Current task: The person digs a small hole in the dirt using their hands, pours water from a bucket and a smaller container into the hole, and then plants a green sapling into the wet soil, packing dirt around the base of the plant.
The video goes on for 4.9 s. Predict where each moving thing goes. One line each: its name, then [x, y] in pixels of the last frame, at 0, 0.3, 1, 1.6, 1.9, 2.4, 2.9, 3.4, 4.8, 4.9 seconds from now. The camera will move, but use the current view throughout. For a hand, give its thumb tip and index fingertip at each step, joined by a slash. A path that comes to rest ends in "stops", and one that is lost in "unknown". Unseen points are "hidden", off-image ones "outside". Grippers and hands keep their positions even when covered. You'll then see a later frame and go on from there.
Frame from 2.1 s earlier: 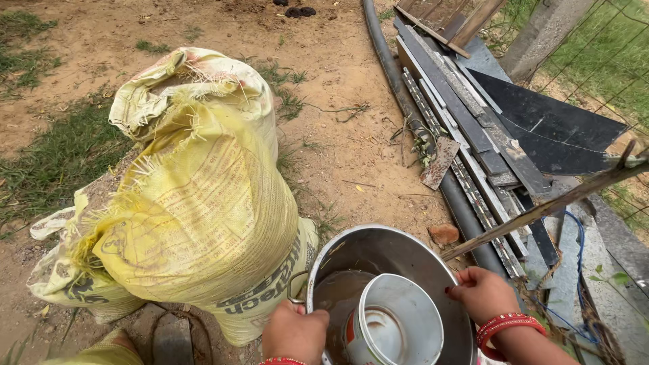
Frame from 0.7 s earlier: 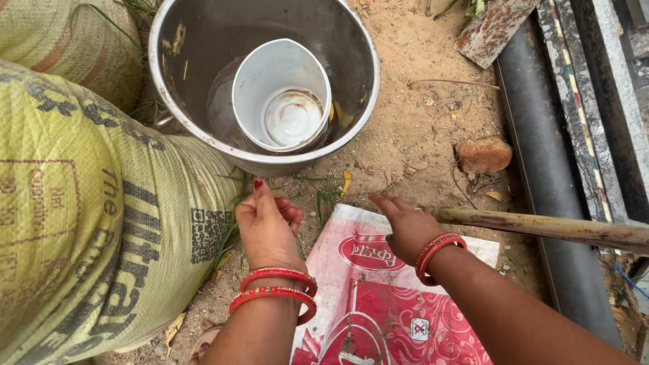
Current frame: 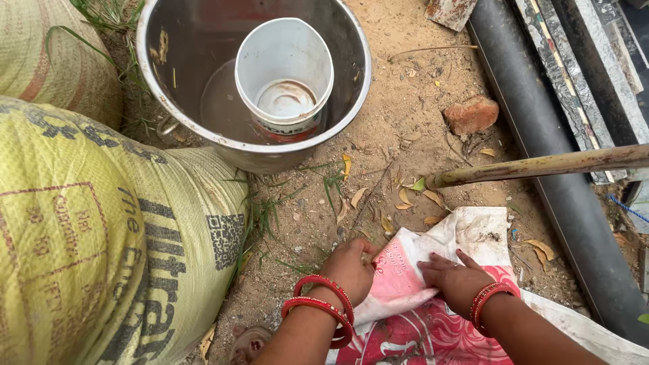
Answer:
red and white printed woven sack: [436, 299] [433, 332] [443, 334] [456, 279] [479, 265] [408, 247] [408, 247] [408, 247] outside outside
left hand: [369, 266]/[369, 251] [369, 290]/[369, 257] [374, 317]/[387, 301] [392, 218]/[397, 207] [407, 175]/[412, 168] [402, 180]/[403, 163] [393, 220]/[386, 191] [373, 177]/[376, 166] outside/[415, 354] outside/[405, 341]
right hand: [445, 289]/[416, 273] [403, 283]/[405, 256] [436, 332]/[409, 280] [420, 296]/[416, 284] [433, 279]/[433, 278] [436, 218]/[431, 203] [425, 216]/[421, 196] [430, 210]/[427, 195] [443, 341]/[475, 303] outside/[479, 333]

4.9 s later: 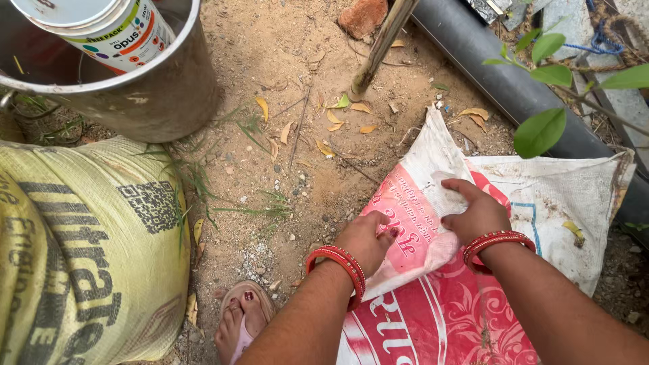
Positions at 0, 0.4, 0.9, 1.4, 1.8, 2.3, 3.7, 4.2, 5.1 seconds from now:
small white plastic paint tub: [101, 26] [101, 26] [101, 26] [101, 26] [101, 26] [101, 26] [171, 42] [167, 32] outside
red and white printed woven sack: [456, 253] [498, 311] [506, 340] [495, 312] [495, 312] [495, 312] hidden hidden hidden
left hand: [394, 236]/[385, 222] [446, 355]/[460, 293] [444, 333]/[451, 321] [407, 220]/[410, 204] [373, 163]/[373, 145] [325, 79]/[333, 58] outside outside outside
right hand: [445, 223]/[448, 184] [554, 364]/[570, 329] [473, 316]/[459, 271] [447, 245]/[458, 211] [403, 181]/[412, 146] [339, 89]/[345, 62] [91, 0]/[171, 16] [113, 6]/[152, 23] outside

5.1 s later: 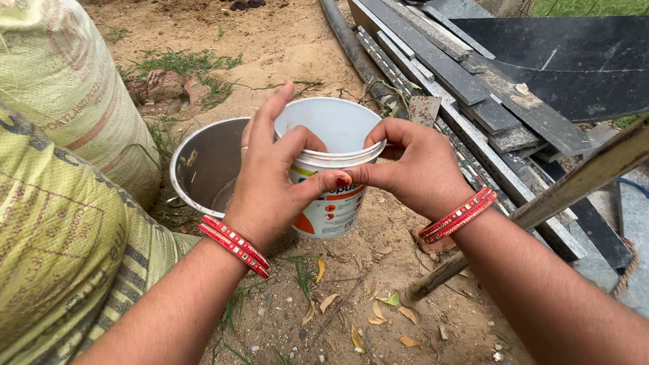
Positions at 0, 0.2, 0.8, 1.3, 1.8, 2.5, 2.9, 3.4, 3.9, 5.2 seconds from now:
small white plastic paint tub: [329, 167] [368, 217] [328, 334] [336, 333] [328, 302] [344, 265] [355, 252] [355, 258] [358, 259] [325, 267]
left hand: [343, 181]/[320, 150] [394, 243]/[373, 219] [371, 327]/[348, 311] [378, 326]/[360, 306] [386, 330]/[380, 303] [362, 291]/[356, 275] [365, 279]/[374, 267] [360, 282]/[374, 279] [366, 286]/[376, 285] [317, 298]/[328, 292]
right hand: [346, 176]/[368, 154] [400, 235]/[412, 217] [372, 316]/[368, 291] [389, 338]/[390, 337] [413, 337]/[391, 316] [396, 346]/[396, 332] [416, 311]/[418, 269] [418, 333]/[427, 305] [406, 319]/[388, 293] [348, 350]/[350, 317]

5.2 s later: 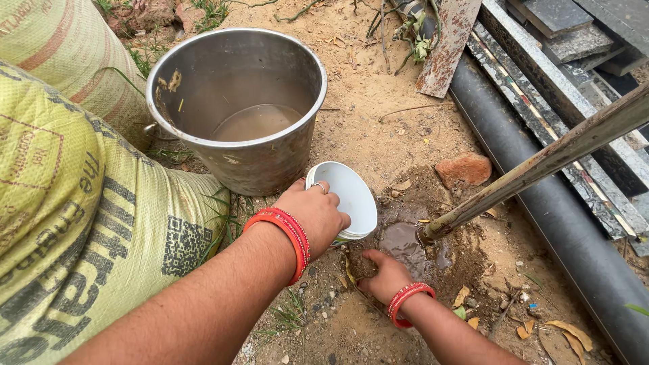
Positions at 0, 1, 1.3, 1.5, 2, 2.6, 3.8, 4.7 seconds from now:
small white plastic paint tub: [338, 205] [343, 211] [343, 212] [343, 215] [358, 219] [361, 231] [347, 211] [315, 210]
left hand: [324, 233]/[337, 228] [331, 237]/[343, 231] [348, 239]/[361, 234] [353, 248]/[364, 244] [380, 256]/[390, 256] [388, 268]/[394, 263] [388, 253]/[393, 254] [290, 255]/[299, 253]
right hand: [362, 286]/[366, 255] [386, 228]/[393, 210] [371, 238]/[372, 228] [364, 266]/[365, 253] [430, 310]/[425, 288] [448, 288]/[451, 274] [413, 280]/[402, 271] [414, 248]/[407, 241]

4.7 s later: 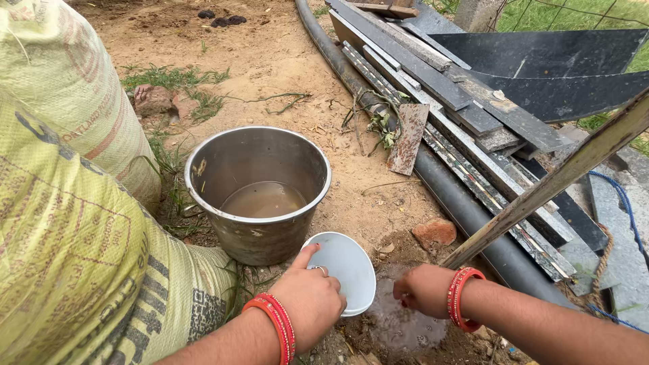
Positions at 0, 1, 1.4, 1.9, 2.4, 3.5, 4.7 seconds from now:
small white plastic paint tub: [333, 276] [311, 262] [310, 272] [314, 263] [319, 267] [311, 263] [313, 263]
left hand: [316, 316]/[321, 314] [340, 290]/[330, 280] [344, 273]/[332, 263] [348, 266]/[339, 257] [352, 291]/[357, 259] [342, 297]/[346, 275] [345, 285]/[354, 276]
right hand: [408, 305]/[401, 300] [368, 273]/[381, 255] [349, 311]/[354, 299] [378, 357]/[368, 329] [368, 304]/[371, 297] outside/[386, 349] [363, 267]/[364, 255]

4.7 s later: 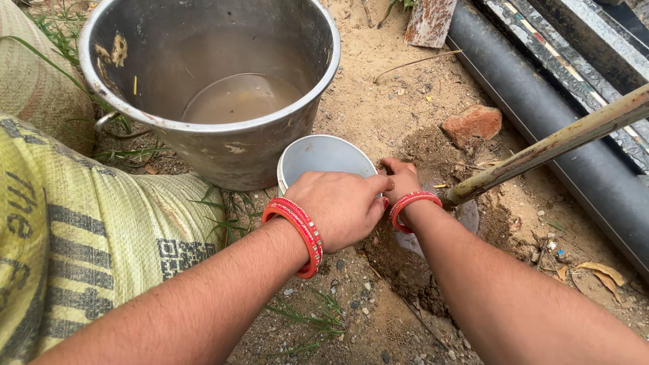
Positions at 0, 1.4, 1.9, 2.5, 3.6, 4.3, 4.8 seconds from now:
steel bucket: [211, 83] [211, 83] [211, 83] [211, 83] [229, 79] [262, 76] [273, 99]
small white plastic paint tub: [324, 177] [330, 175] [332, 176] [331, 181] outside [214, 93] [253, 100]
left hand: [377, 204]/[386, 190] [386, 203]/[382, 196] [386, 204]/[385, 194] [363, 226]/[365, 217] [99, 42]/[49, 11] [129, 74]/[94, 9] [137, 85]/[116, 19]
right hand: [381, 174]/[380, 160] [420, 208]/[427, 185] [383, 244]/[378, 224] [414, 243]/[417, 197] outside [251, 111]/[236, 101] [226, 169]/[222, 148]

